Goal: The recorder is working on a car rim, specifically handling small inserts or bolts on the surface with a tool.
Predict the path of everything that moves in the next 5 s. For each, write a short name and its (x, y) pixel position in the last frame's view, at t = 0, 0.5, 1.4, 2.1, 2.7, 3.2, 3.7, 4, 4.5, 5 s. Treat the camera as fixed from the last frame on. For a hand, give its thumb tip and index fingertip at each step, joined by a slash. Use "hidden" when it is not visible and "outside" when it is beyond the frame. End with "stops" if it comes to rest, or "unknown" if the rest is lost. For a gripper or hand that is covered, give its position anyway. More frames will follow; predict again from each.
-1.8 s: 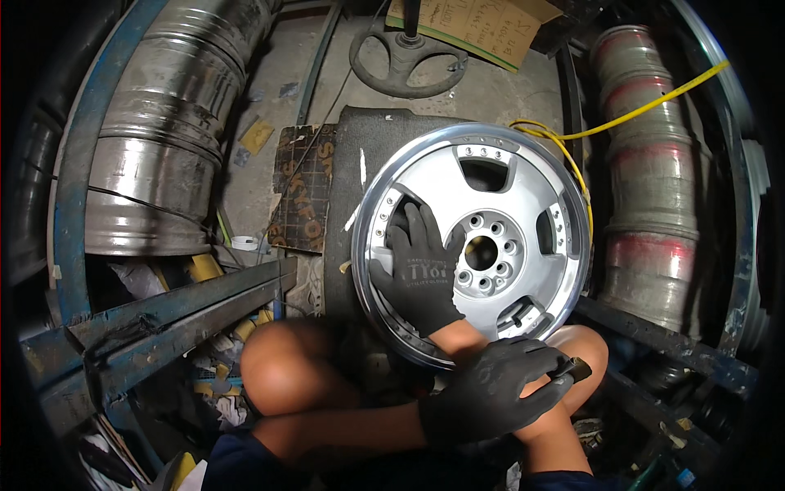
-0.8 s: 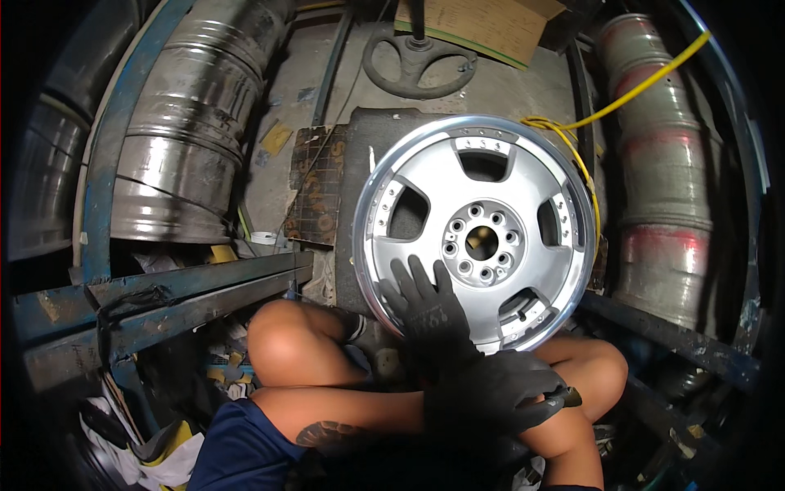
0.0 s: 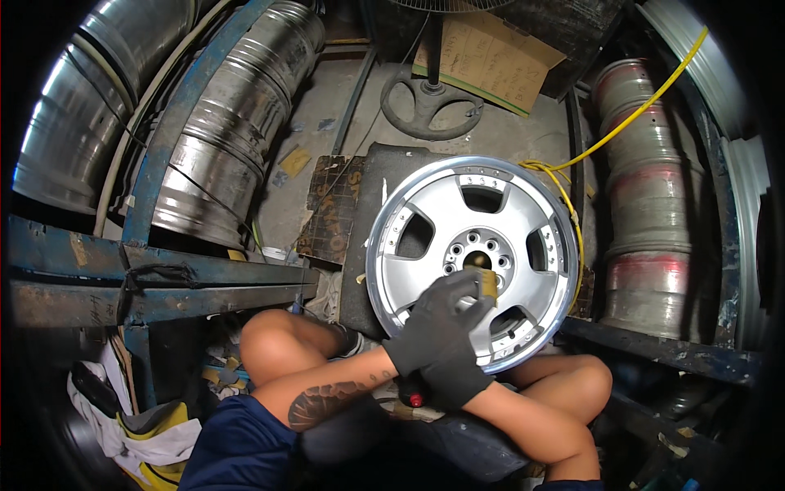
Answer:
small yellow and gray sandpaper piece: (487, 285) (451, 243) (483, 310) (482, 297) (481, 280) (478, 280) (475, 283) (478, 274) (480, 312) (479, 314)
left hand: (489, 302)/(484, 294) (453, 267)/(443, 262) (475, 322)/(475, 327) (474, 304)/(486, 301) (478, 292)/(479, 281) (468, 272)/(457, 245) (458, 264)/(471, 260) (468, 279)/(474, 259) (473, 300)/(477, 281) (469, 304)/(472, 290)
right hand: (413, 332)/(413, 307) (495, 319)/(503, 318) (507, 255)/(510, 253) (487, 308)/(485, 293) (502, 272)/(500, 271) (497, 289)/(499, 250) (484, 300)/(487, 271) (488, 290)/(491, 271) (494, 296)/(487, 282) (490, 307)/(485, 293)

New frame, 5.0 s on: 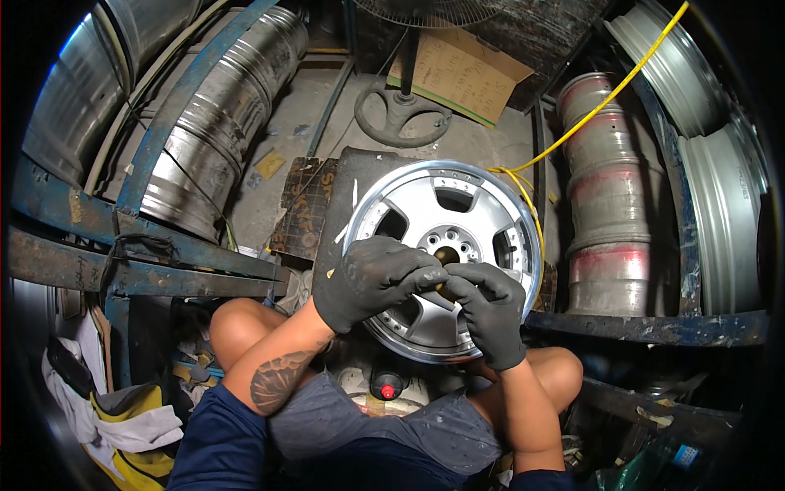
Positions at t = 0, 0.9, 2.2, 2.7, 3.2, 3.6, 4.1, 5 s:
small yellow and gray sandpaper piece: (443, 287) (436, 286) (442, 280) (451, 256) (444, 303) (450, 278) (443, 266) (433, 258)
left hand: (433, 277)/(435, 264) (430, 273)/(437, 258) (437, 273)/(433, 262) (438, 283)/(433, 269) (430, 333)/(458, 272) (436, 312)/(446, 254) (435, 297)/(435, 244) (427, 262)/(423, 251)
right hand: (452, 282)/(447, 269) (447, 280)/(444, 264) (451, 275)/(448, 270) (457, 263)/(444, 257) (442, 292)/(424, 286) (449, 274)/(431, 276) (436, 277)/(431, 273) (433, 275)/(432, 257)

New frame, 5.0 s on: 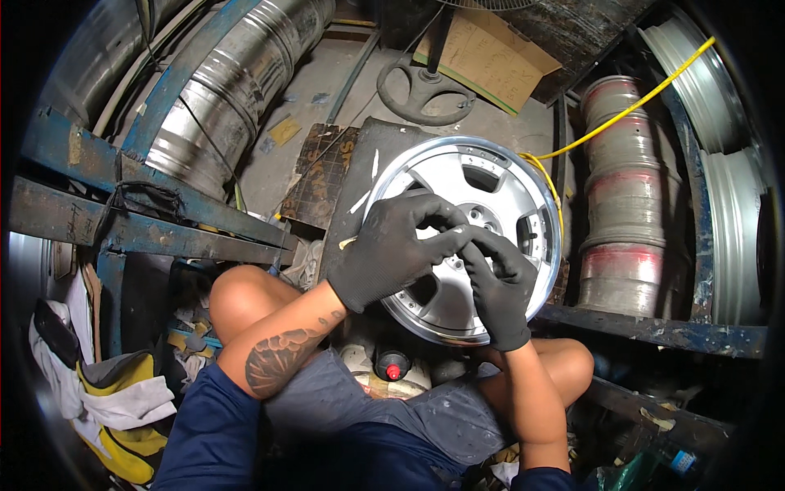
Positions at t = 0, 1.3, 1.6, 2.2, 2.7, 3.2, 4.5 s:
small yellow and gray sandpaper piece: (465, 233) (391, 278) (388, 277) (389, 276) stops
left hand: (461, 236)/(455, 224) (379, 183)/(370, 157) (381, 194)/(369, 172) (390, 187)/(380, 174) stops
right hand: (462, 252)/(462, 233) (394, 286)/(399, 279) stops

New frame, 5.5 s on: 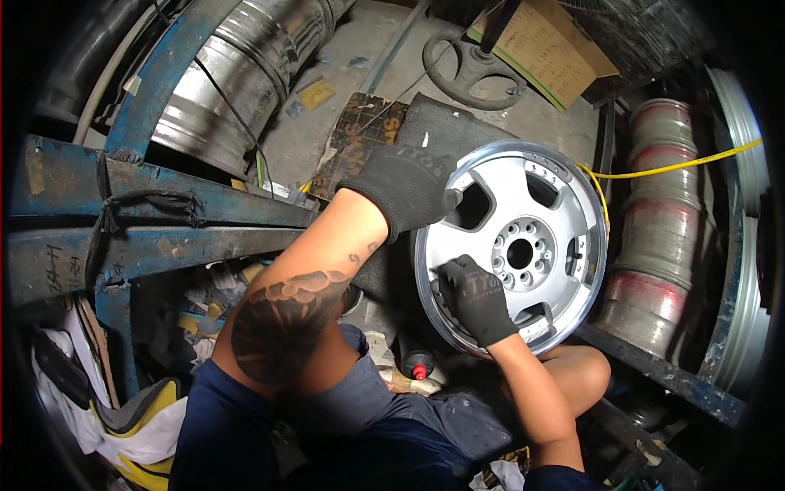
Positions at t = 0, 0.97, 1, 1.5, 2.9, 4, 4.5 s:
small yellow and gray sandpaper piece: (435, 270) (434, 260) (433, 260) (432, 257) (532, 227) hidden (435, 259)
left hand: (454, 194)/(439, 171) (457, 199)/(445, 168) (459, 201)/(447, 170) (460, 206)/(449, 170) (525, 232)/(508, 231) (513, 246)/(516, 222) (534, 379)/(539, 370)
right hand: (438, 281)/(440, 271) (440, 276)/(442, 265) (439, 274)/(441, 264) (439, 269)/(440, 259) (531, 252)/(543, 229) (466, 264)/(469, 252) (442, 265)/(446, 260)

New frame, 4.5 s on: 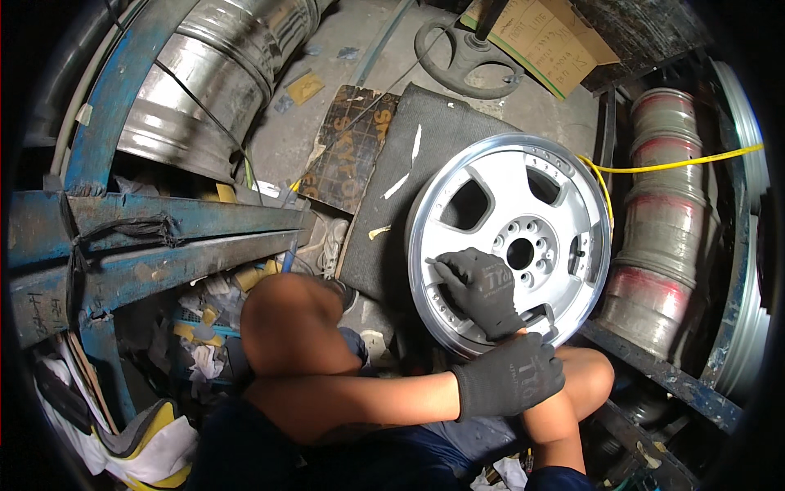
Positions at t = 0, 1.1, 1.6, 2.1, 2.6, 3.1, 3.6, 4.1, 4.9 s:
small yellow and gray sandpaper piece: (432, 261) (429, 259) (431, 260) (430, 263) (429, 266) (432, 263) (431, 270) (430, 273) (437, 278)
left hand: (535, 386)/(541, 377) (536, 366)/(536, 357) (532, 368)/(537, 355) (534, 364)/(536, 354) (536, 360)/(538, 351) (535, 361)/(536, 352) (535, 363)/(538, 352) (538, 361)/(536, 354) (540, 358)/(533, 357)

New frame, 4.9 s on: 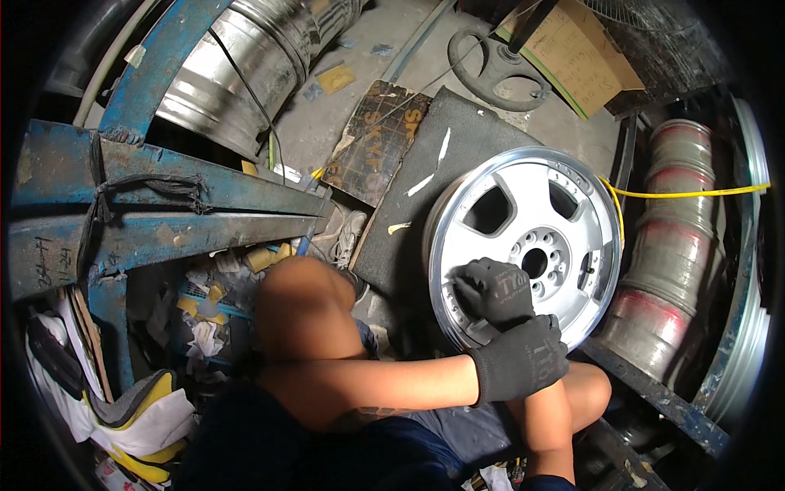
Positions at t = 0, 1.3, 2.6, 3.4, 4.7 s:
small yellow and gray sandpaper piece: (453, 277) (472, 258) (562, 257) (557, 275) (528, 267)
left hand: (544, 365)/(538, 364) (553, 350)/(559, 337) (555, 275)/(557, 252) (560, 290)/(553, 270) (543, 262)/(543, 223)
right hand: (459, 283)/(460, 277) (477, 270)/(482, 263) (559, 274)/(556, 266) (550, 291)/(564, 280) (526, 284)/(528, 275)

